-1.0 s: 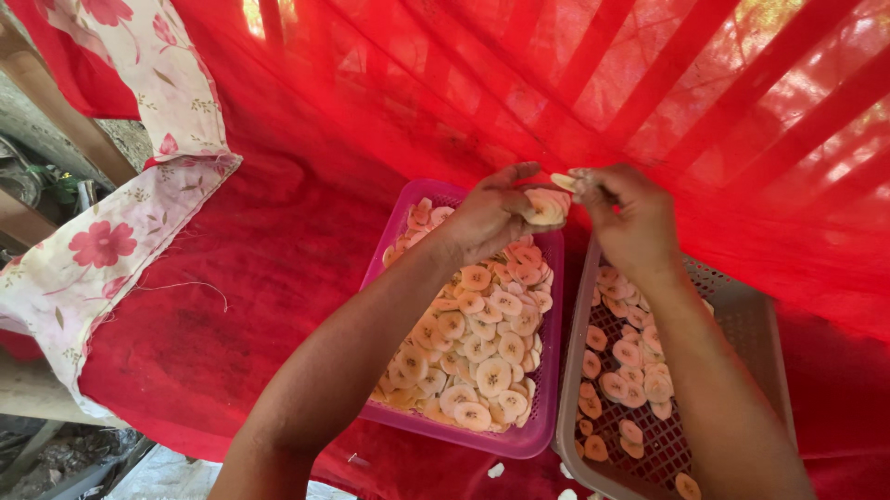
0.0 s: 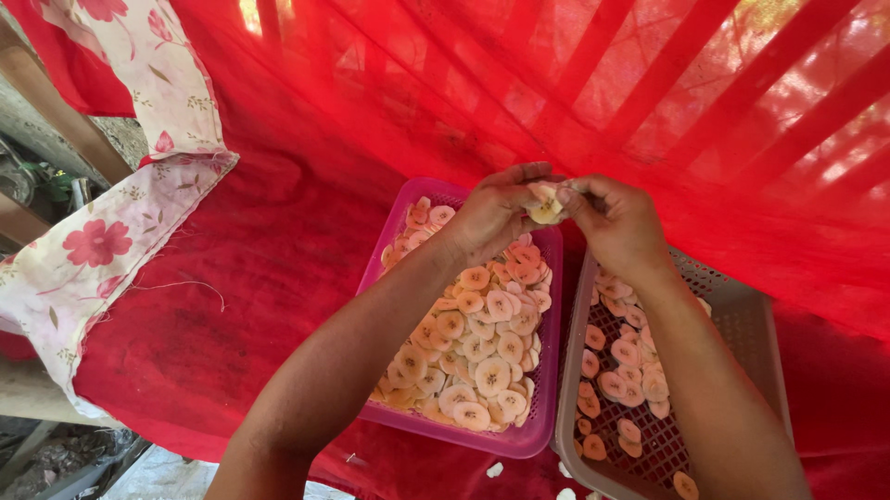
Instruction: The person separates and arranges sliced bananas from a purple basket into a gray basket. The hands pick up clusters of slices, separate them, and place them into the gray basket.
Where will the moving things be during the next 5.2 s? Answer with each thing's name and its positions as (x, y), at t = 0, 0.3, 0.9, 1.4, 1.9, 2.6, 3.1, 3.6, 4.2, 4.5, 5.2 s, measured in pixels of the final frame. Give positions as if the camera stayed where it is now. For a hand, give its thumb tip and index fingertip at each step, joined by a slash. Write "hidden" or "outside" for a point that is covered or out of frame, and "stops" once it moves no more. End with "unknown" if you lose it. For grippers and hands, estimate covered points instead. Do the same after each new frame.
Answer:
stack of banana slices: (545, 197) (529, 184) (547, 197) (545, 191) (542, 192) (544, 194) (532, 186) (548, 196) (547, 200) (535, 185) (552, 194)
banana slice: (547, 211) (536, 241) hidden hidden hidden hidden hidden hidden hidden hidden hidden
banana slice: hidden hidden hidden hidden hidden hidden hidden hidden (550, 196) (517, 279) hidden
left hand: (539, 184)/(551, 169) (513, 170)/(526, 153) (531, 184)/(542, 162) (532, 180)/(541, 161) (536, 185)/(538, 158) (517, 156)/(554, 171) (519, 172)/(537, 157) (512, 151)/(549, 177) (539, 190)/(554, 178) (521, 181)/(537, 161) (542, 215)/(563, 171)
right hand: (563, 195)/(557, 192) (556, 232)/(551, 226) (540, 230)/(552, 199) (555, 210)/(554, 201) (559, 198)/(563, 191) (555, 222)/(553, 192) (574, 199)/(563, 195) (532, 223)/(553, 196) (568, 194)/(563, 195) (548, 259)/(535, 253) (571, 192)/(560, 200)

